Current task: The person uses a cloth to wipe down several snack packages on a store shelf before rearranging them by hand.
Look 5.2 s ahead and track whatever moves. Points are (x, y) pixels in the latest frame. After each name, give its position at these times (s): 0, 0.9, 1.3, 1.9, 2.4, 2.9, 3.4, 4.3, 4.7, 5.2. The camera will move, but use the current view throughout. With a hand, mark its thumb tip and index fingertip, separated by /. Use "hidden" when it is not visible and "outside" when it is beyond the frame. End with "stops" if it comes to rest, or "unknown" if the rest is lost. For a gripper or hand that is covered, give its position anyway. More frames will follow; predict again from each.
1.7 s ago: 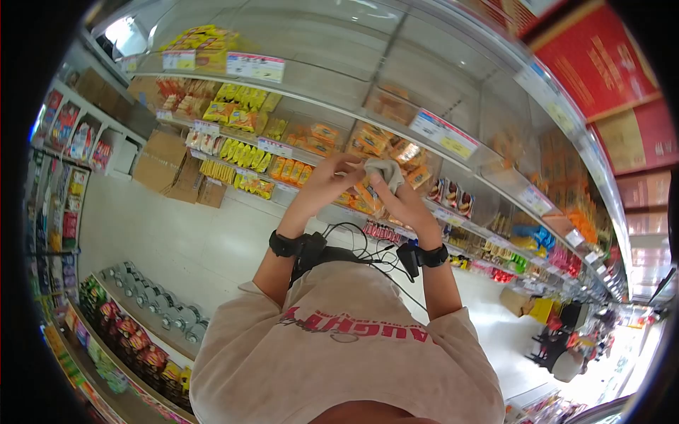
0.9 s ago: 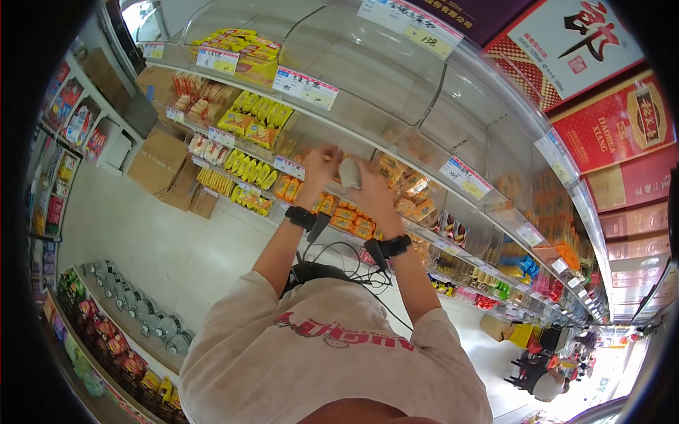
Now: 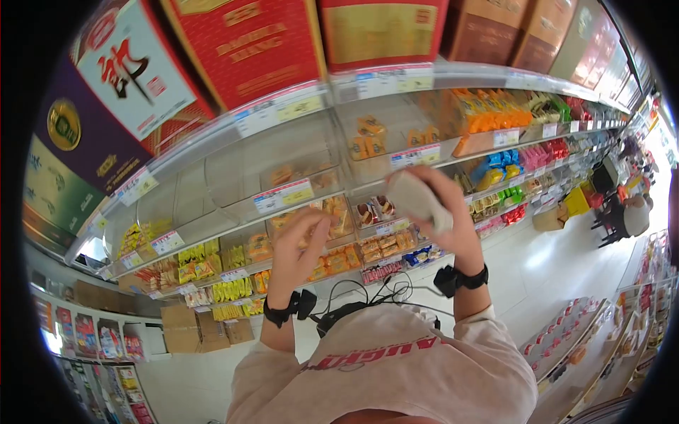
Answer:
grey wiping cloth: (418, 200) (385, 122) (392, 115) (396, 108) (398, 106) (433, 125) (468, 191) (422, 207) (425, 218) (450, 201)
orange wrapped snack cake: (370, 127) hidden hidden hidden hidden (404, 107) (405, 187) (367, 211) (386, 214) (419, 196)
left hand: (326, 227)/(331, 223) (381, 137)/(373, 141) (387, 129)/(382, 127) (386, 125)/(382, 115) (386, 121)/(385, 107) (398, 116)/(390, 86) (403, 200)/(389, 164) (369, 224)/(356, 197) (382, 235)/(374, 204) (411, 230)/(404, 201)
right hand: (405, 219)/(401, 177) (388, 128)/(383, 125) (393, 122)/(387, 118) (392, 124)/(385, 105) (392, 121)/(395, 101) (428, 129)/(432, 103) (444, 186)/(448, 167) (405, 205)/(399, 198) (408, 210)/(405, 201) (433, 195)/(414, 181)

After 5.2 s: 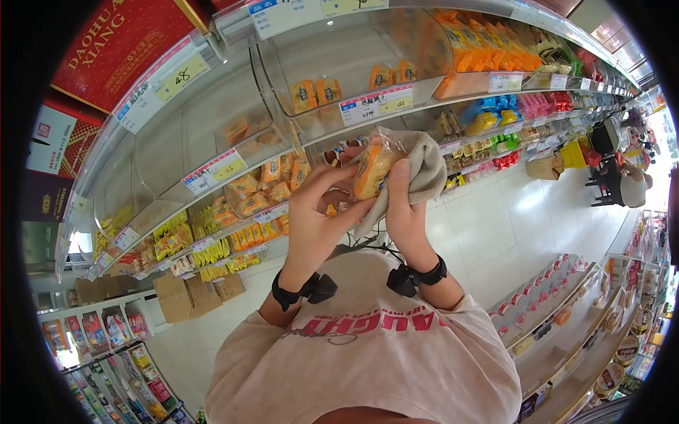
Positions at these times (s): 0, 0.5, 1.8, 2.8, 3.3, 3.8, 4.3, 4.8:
grey wiping cloth: (422, 170) (428, 184) (410, 178) (420, 188) (407, 189) (432, 192) (423, 186) (429, 181)
orange wrapped snack cake: (376, 165) (395, 161) (361, 193) (370, 179) (377, 162) (382, 169) (387, 184) (388, 196)
left hand: (371, 203)/(359, 166) (358, 194)/(350, 153) (327, 174)/(346, 161) (362, 198)/(348, 160) (364, 189)/(352, 152) (376, 197)/(364, 161) (375, 205)/(363, 161) (382, 215)/(373, 182)
right hand: (397, 162)/(372, 140) (378, 173)/(403, 130) (390, 168)/(385, 164) (387, 182)/(386, 169) (394, 180)/(385, 160) (420, 181)/(407, 142) (411, 169)/(381, 138) (422, 160)/(396, 132)

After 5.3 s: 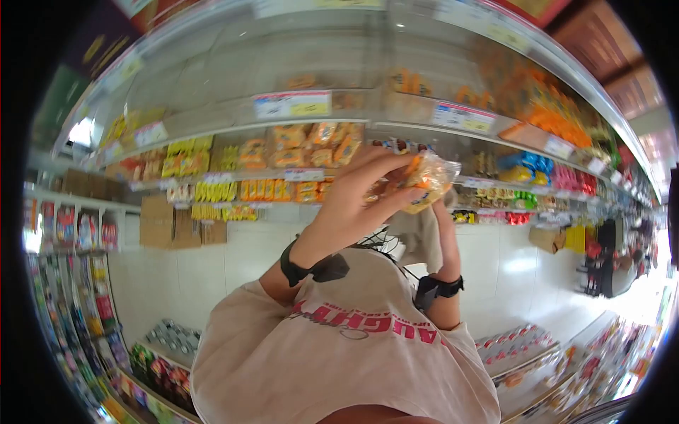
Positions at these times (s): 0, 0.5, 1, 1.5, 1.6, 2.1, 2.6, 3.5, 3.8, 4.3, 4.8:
grey wiping cloth: (416, 228) (351, 195) (289, 171) (246, 147) (242, 151) (246, 166) (290, 181) (459, 52) (437, 64) (437, 61) (429, 61)
orange wrapped snack cake: (428, 180) (329, 185) (269, 175) (232, 153) (228, 159) (238, 148) hidden hidden hidden hidden hidden
left hand: (414, 195)/(414, 155) (314, 194)/(311, 167) (247, 173)/(254, 169) (224, 161)/(219, 155) (224, 164)/(216, 154) (240, 162)/(238, 154) (245, 156)/(244, 150) (445, 64)/(446, 54) (437, 83)/(428, 68) (445, 75)/(438, 52) (430, 66)/(431, 39)
right hand: (429, 191)/(405, 181) (345, 173)/(343, 169) (272, 188)/(283, 179) (237, 159)/(242, 135) (237, 164)/(239, 142) (242, 174)/(243, 154) (281, 196)/(292, 171) (454, 61)/(455, 55) (435, 79)/(436, 73) (441, 79)/(438, 66) (434, 86)/(429, 68)

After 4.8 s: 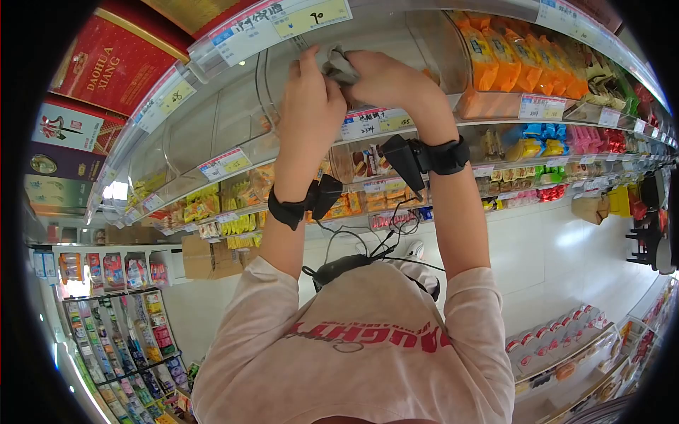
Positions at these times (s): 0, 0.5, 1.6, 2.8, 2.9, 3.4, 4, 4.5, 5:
grey wiping cloth: (339, 67) (341, 66) (380, 61) (387, 190) (367, 179) (378, 195) (404, 235) (413, 227) (425, 210)
orange wrapped snack cake: hidden hidden (334, 74) (324, 194) (337, 196) (348, 209) (376, 210) (369, 220) (347, 192)
left hand: (324, 79)/(316, 48) (327, 80)/(304, 44) (354, 99)/(329, 52) (325, 220)/(317, 167) (339, 222)/(328, 173) (364, 226)/(339, 190) (372, 235)/(359, 190) (364, 244)/(344, 198) (334, 218)/(308, 173)
right hand: (352, 91)/(347, 72) (350, 91)/(344, 70) (360, 84)/(378, 58) (395, 183)/(388, 165) (375, 186)/(361, 173) (351, 204)/(360, 178) (406, 193)/(374, 191) (405, 203)/(384, 195) (454, 185)/(424, 171)

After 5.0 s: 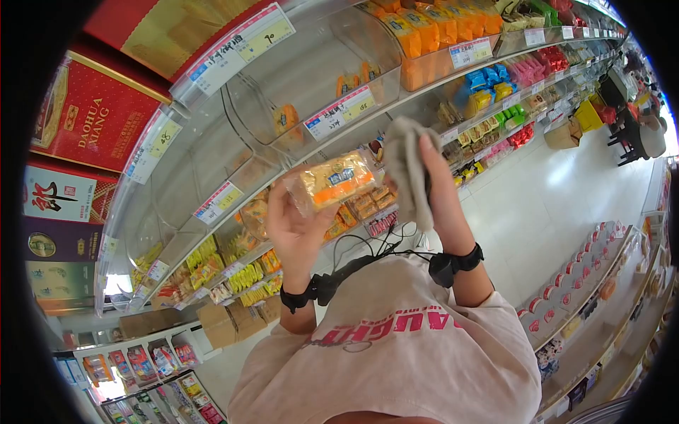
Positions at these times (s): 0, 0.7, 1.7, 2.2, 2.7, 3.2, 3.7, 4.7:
grey wiping cloth: (407, 170) (409, 188) (401, 194) (415, 166) (413, 163) (388, 184) (388, 194) (376, 171)
orange wrapped snack cake: (335, 179) (346, 193) (347, 189) (372, 180) (379, 161) (361, 152) (343, 169) (351, 181)
left hand: (332, 207)/(296, 174) (331, 194)/(319, 162) (338, 189)/(327, 170) (371, 195)/(359, 167) (376, 190)/(363, 172) (356, 185)/(344, 173) (345, 190)/(348, 177) (355, 205)/(330, 168)
right hand: (421, 136)/(393, 140) (383, 191)/(385, 167) (378, 201)/(379, 179) (411, 154)/(400, 141) (412, 153)/(392, 142) (364, 193)/(371, 156) (372, 207)/(372, 188) (349, 186)/(347, 167)

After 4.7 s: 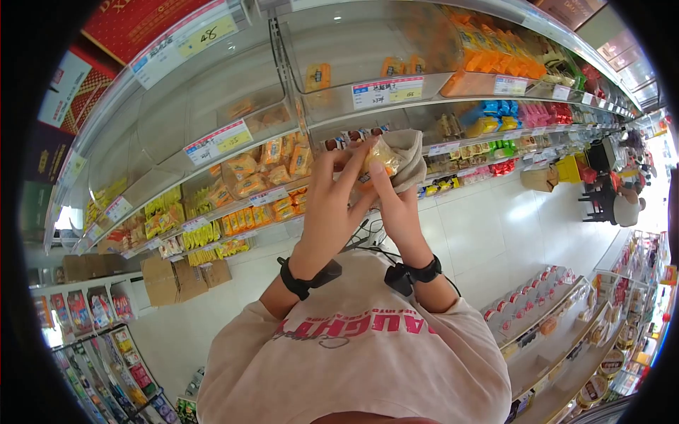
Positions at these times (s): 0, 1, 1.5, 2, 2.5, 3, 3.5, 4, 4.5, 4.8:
grey wiping cloth: (406, 159) (472, 187) (504, 186) (473, 179) (430, 163) (327, 189) (240, 187) (206, 196) (239, 220) (269, 231)
orange wrapped snack cake: (381, 161) (420, 177) (445, 174) (425, 174) (368, 197) (312, 210) (232, 205) (218, 196) (207, 190) hidden
left hand: (376, 186)/(369, 141) (402, 187)/(403, 161) (411, 186)/(425, 163) (401, 192)/(409, 168) (357, 191)/(363, 176) (285, 194)/(284, 190) (207, 208)/(210, 199) (200, 215)/(190, 206) (228, 199)/(221, 195) (237, 196)/(233, 180)
right hand: (378, 166)/(375, 146) (444, 176)/(449, 163) (486, 175)/(491, 155) (436, 178)/(447, 157) (402, 166)/(403, 148) (311, 220)/(307, 193) (228, 210)/(235, 190) (217, 206)/(213, 189) (240, 238)/(253, 222) (277, 245)/(279, 222)

